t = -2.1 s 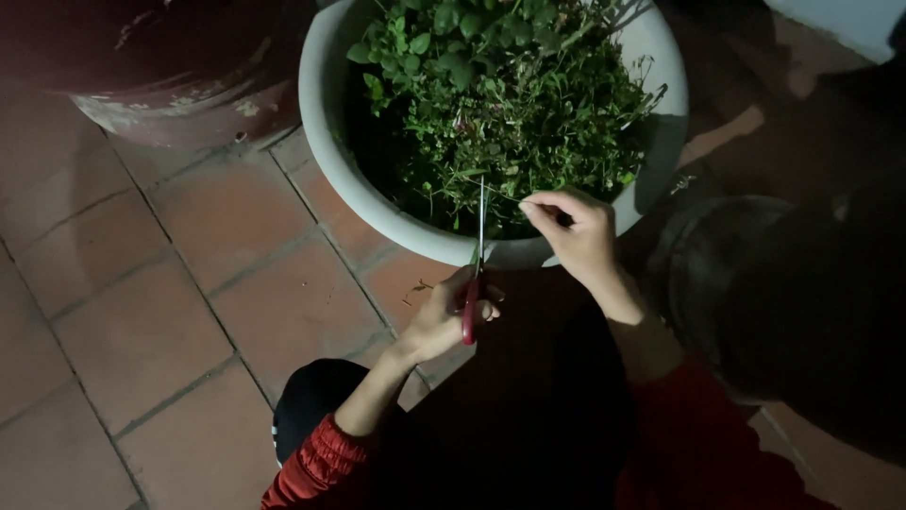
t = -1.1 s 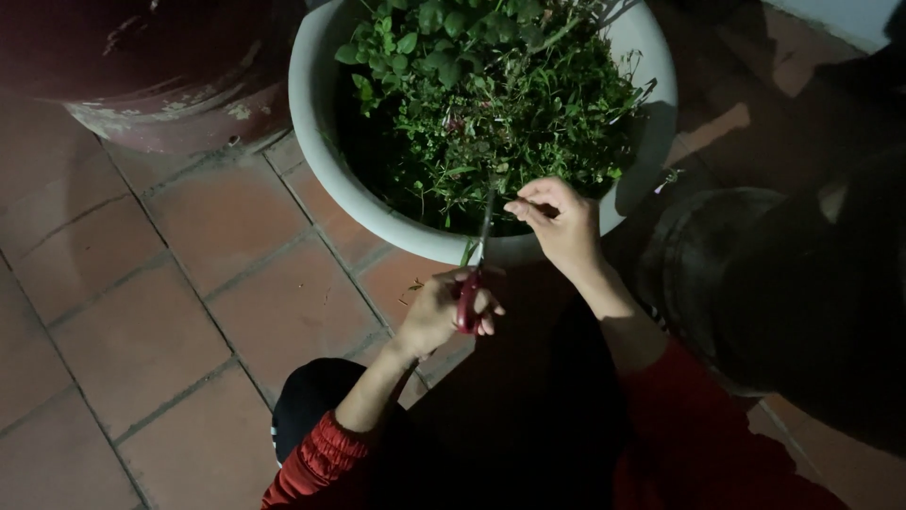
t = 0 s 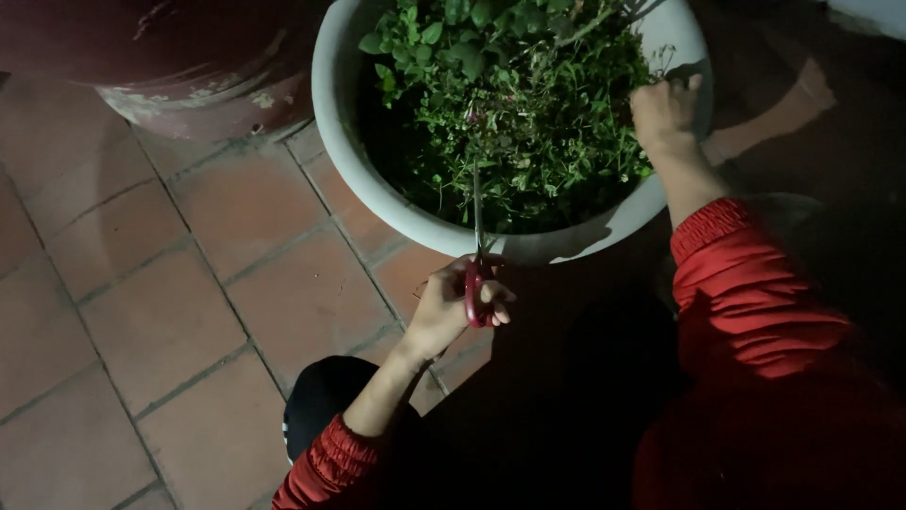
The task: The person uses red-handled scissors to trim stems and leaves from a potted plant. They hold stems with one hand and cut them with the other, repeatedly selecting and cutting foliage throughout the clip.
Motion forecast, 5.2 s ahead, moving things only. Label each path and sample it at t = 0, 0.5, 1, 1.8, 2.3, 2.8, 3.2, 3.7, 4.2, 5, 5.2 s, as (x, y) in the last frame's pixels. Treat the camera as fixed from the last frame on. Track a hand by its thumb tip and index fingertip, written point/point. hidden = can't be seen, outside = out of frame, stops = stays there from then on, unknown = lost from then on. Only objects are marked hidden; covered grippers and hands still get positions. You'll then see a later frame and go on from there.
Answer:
red-handled scissors: (478, 258) (479, 263) (482, 259) (499, 256) (488, 254) (485, 253) (484, 257) (476, 254) (492, 259) (507, 267) (502, 261)
thin stem with small leaves: hidden (565, 155) (524, 190) (542, 192) hidden hidden hidden hidden hidden hidden hidden
stem with a broad green leaf: hidden hidden hidden hidden hidden hidden (634, 133) (632, 124) (590, 163) (556, 183) (563, 178)
left hand: (499, 280)/(500, 279) (496, 289)/(508, 275) (498, 286)/(499, 286) (519, 286)/(519, 281) (509, 276)/(511, 263) (505, 276)/(505, 272) (504, 281)/(506, 270) (496, 281)/(503, 265) (505, 288)/(519, 261) (522, 292)/(533, 285) (518, 281)/(526, 284)
right hand: (651, 119)/(640, 124) (562, 158)/(580, 144) (530, 193)/(545, 176) (534, 193)/(550, 183) (633, 144)/(629, 121) (620, 143)/(631, 140) (619, 142)/(642, 147) (621, 139)/(630, 137) (591, 174)/(596, 172) (548, 192)/(555, 182) (550, 187)/(558, 177)

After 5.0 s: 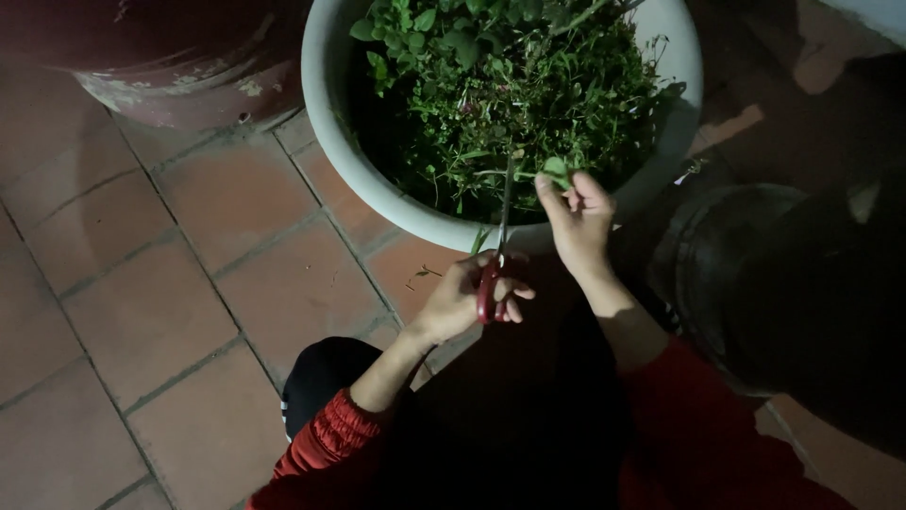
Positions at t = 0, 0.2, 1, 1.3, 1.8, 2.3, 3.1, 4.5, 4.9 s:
red-handled scissors: (500, 256) (495, 250) (479, 240) (475, 237) (480, 243) (483, 245) (490, 253) (506, 261) (481, 236)
small green sprig: hidden hidden hidden hidden (597, 117) (632, 92) (530, 175) (528, 195) hidden
left hand: (514, 281)/(525, 274) (510, 271)/(518, 273) (501, 266)/(506, 258) (484, 254)/(502, 239) (493, 262)/(507, 248) (495, 265)/(515, 249) (504, 276)/(517, 270) (517, 289)/(528, 271) (505, 261)/(505, 242)
right hand: (540, 182)/(547, 172) (542, 177)/(550, 166) (520, 179)/(528, 181) (619, 112)/(608, 99) (598, 119)/(589, 108) (621, 91)/(620, 86) (528, 179)/(533, 168) (522, 193)/(534, 187) (526, 198)/(526, 169)

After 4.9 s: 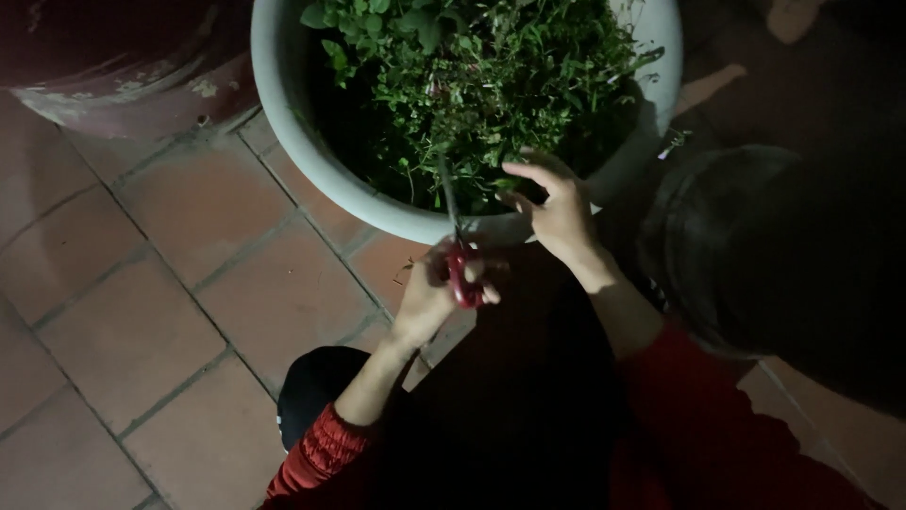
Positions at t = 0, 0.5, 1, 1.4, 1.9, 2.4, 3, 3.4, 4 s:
red-handled scissors: (459, 241) (460, 236) (447, 241) (438, 249) (439, 255) (468, 260) (468, 252) (482, 254) (476, 248)
long thin pale stem: hidden hidden hidden hidden (615, 118) (526, 132) (517, 156) (491, 174) (516, 164)
left hand: (486, 266)/(486, 243) (486, 250)/(486, 235) (470, 253)/(474, 240) (459, 263)/(467, 250) (458, 269)/(468, 256) (490, 299)/(496, 257) (495, 281)/(494, 255) (504, 283)/(506, 272) (496, 281)/(500, 260)
right hand: (505, 191)/(502, 161) (618, 138)/(621, 117) (599, 147)/(605, 126) (605, 132)/(596, 120) (619, 132)/(605, 110) (561, 135)/(577, 121) (532, 164)/(539, 155) (513, 173)/(515, 167) (521, 156)/(530, 156)

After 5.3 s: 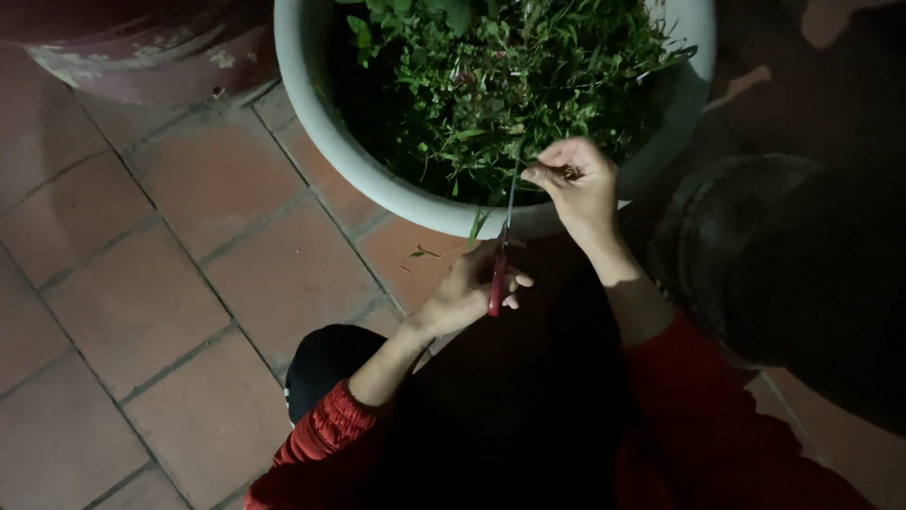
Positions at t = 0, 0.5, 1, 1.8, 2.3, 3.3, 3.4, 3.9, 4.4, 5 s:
red-handled scissors: (504, 248) (501, 255) (509, 256) (472, 231) (475, 233) (494, 243) (493, 241) (499, 241) (494, 239) (501, 243)
long thin pale stem: (525, 166) (544, 162) (538, 177) hidden hidden hidden hidden hidden hidden hidden
long green stalk: hidden hidden hidden hidden (588, 130) (558, 125) (547, 135) (555, 140) (551, 150) (546, 164)
left hand: (524, 282)/(526, 254) (521, 290)/(526, 262) (529, 296)/(533, 266) (499, 257)/(500, 231) (499, 260)/(500, 238) (505, 278)/(515, 253) (501, 275)/(511, 254) (509, 282)/(517, 248) (509, 272)/(518, 249) (517, 275)/(527, 253)
right hand: (522, 167)/(541, 157) (543, 157)/(557, 155) (531, 176)/(548, 169) (596, 136)/(609, 120) (583, 128)/(590, 121) (602, 126)/(610, 124) (596, 130)/(605, 131) (589, 135)/(595, 140) (564, 146)/(573, 146) (535, 163)/(541, 166)

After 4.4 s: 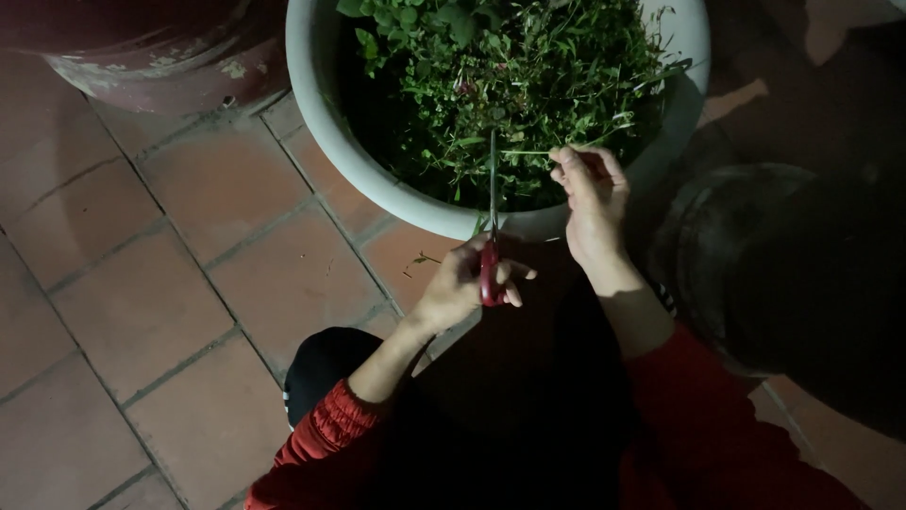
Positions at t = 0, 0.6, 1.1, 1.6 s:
right hand: (560, 149)/(568, 149) (532, 166)/(539, 168) (550, 158)/(554, 152) (536, 166)/(523, 162)

